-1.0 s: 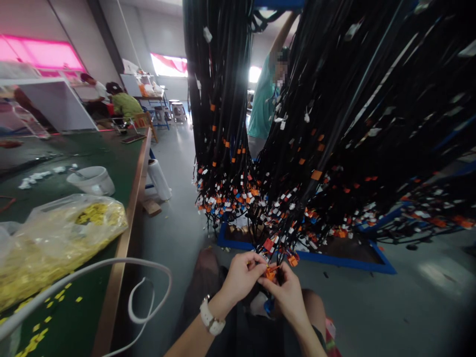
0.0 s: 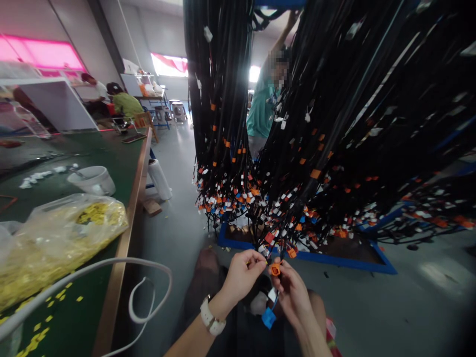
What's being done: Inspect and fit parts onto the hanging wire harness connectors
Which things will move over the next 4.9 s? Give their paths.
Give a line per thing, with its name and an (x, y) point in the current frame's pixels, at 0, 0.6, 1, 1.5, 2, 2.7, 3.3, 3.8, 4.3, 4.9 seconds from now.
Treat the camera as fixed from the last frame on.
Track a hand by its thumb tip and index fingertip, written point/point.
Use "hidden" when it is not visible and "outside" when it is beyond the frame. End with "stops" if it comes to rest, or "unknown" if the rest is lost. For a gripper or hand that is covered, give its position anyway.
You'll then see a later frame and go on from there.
blue harness connector: (269, 317) (256, 310) (255, 308) (254, 309) (255, 309) (259, 310) (263, 312) (264, 314) (259, 311) (258, 310)
left hand: (265, 262)/(266, 266) (271, 272)/(271, 272) (272, 271)/(273, 274) (273, 271)/(272, 272) (275, 271)/(273, 273) (276, 275)/(275, 276) (280, 278)/(277, 279) (278, 280)/(277, 281) (276, 273)/(274, 274) (275, 274)/(274, 275)
right hand: (278, 265)/(276, 262) (275, 270)/(278, 263) (275, 269)/(278, 262) (275, 269)/(278, 261) (276, 269)/(279, 262) (279, 271)/(280, 263) (283, 274)/(284, 264) (283, 274)/(284, 264) (280, 266)/(281, 262) (280, 266)/(280, 262)

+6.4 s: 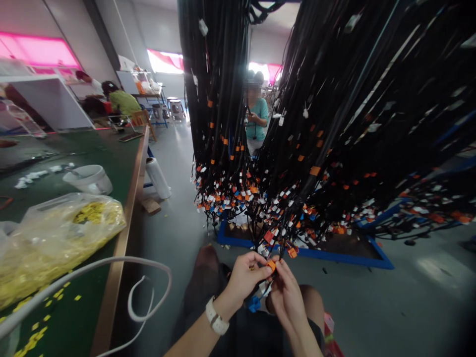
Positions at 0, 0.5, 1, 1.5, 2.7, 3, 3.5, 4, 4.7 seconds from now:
left hand: (275, 269)/(268, 267) (270, 266)/(268, 267) (265, 266)/(264, 264) (267, 268)/(271, 268) (268, 271)/(271, 272) (268, 269)/(270, 272) (269, 270)/(272, 272) (271, 273)/(275, 274) (272, 265)/(269, 270)

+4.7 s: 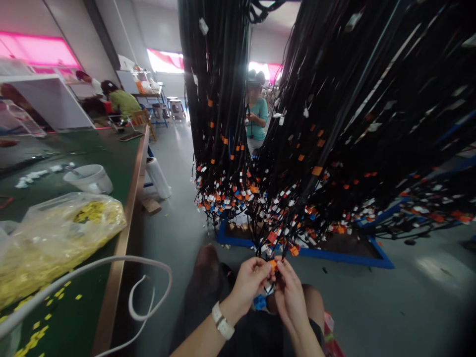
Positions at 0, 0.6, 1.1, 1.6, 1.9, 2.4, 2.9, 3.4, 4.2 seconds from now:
blue harness connector: (260, 302) (263, 296) (258, 299) (257, 299) (258, 298) (256, 299) (256, 300) (256, 301) (263, 313)
left hand: (273, 264)/(269, 270) (267, 276)/(270, 266) (264, 257)/(265, 260) (265, 260)/(264, 255) (265, 260)/(264, 255) (270, 263)/(268, 266) (272, 264)/(269, 267) (269, 264)/(266, 267) (277, 268)/(279, 262)

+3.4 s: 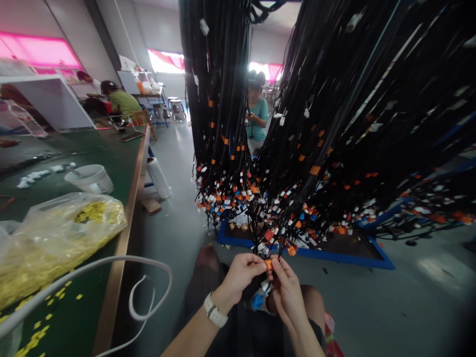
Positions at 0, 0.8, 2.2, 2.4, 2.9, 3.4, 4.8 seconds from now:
orange harness connector: (269, 265) (270, 266) (276, 248) hidden hidden hidden hidden
white harness connector: (266, 287) (268, 292) (266, 278) (273, 275) (279, 263) (279, 263) (274, 267)
blue harness connector: (257, 301) (263, 313) (261, 295) (275, 290) (278, 281) (279, 280) (274, 287)
left hand: (270, 265)/(266, 267) (277, 268)/(280, 262) (257, 252)/(258, 249) (254, 260)/(253, 250) (255, 250)/(258, 253) (259, 253)/(263, 255) (263, 261)/(265, 259)
right hand: (274, 260)/(272, 256) (274, 263)/(273, 255) (270, 261)/(267, 260) (274, 263)/(277, 257) (280, 261)/(278, 255) (280, 263)/(279, 254) (274, 270)/(274, 259)

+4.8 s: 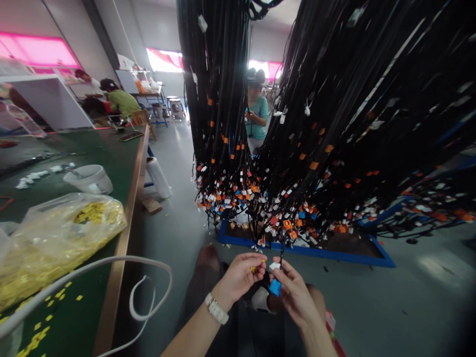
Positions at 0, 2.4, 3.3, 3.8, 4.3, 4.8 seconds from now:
blue harness connector: (275, 287) hidden (283, 294) (281, 294) (282, 295) (283, 297)
left hand: (263, 261)/(266, 259) (278, 271)/(273, 272) (277, 274)/(278, 276) (279, 272)/(274, 277) (281, 273)/(275, 279) (281, 277)/(274, 279)

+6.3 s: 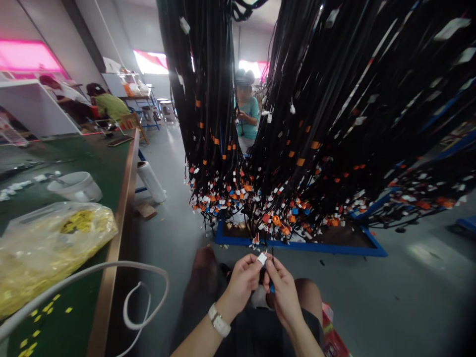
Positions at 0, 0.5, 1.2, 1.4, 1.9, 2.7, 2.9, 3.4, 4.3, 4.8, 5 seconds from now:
blue harness connector: (272, 288) (278, 277) (268, 276) (265, 274) (265, 273) (267, 274) (267, 274) (266, 274) stops
left hand: (261, 260)/(258, 267) (249, 261)/(245, 256) (255, 254)/(259, 257) (258, 259)/(260, 255) (260, 260)/(260, 262) (266, 266)/(264, 267) (266, 267)/(265, 268) (266, 263)/(263, 267) (260, 258)/(260, 263) (263, 263)/(261, 270) (264, 266)/(260, 272)
right hand: (269, 261)/(262, 257) (278, 260)/(270, 268) (270, 265)/(264, 274) (266, 264)/(260, 270) (267, 265)/(260, 269) (268, 267)/(263, 271) (269, 267)/(264, 271) (268, 267)/(262, 269) (267, 266)/(260, 263) stops

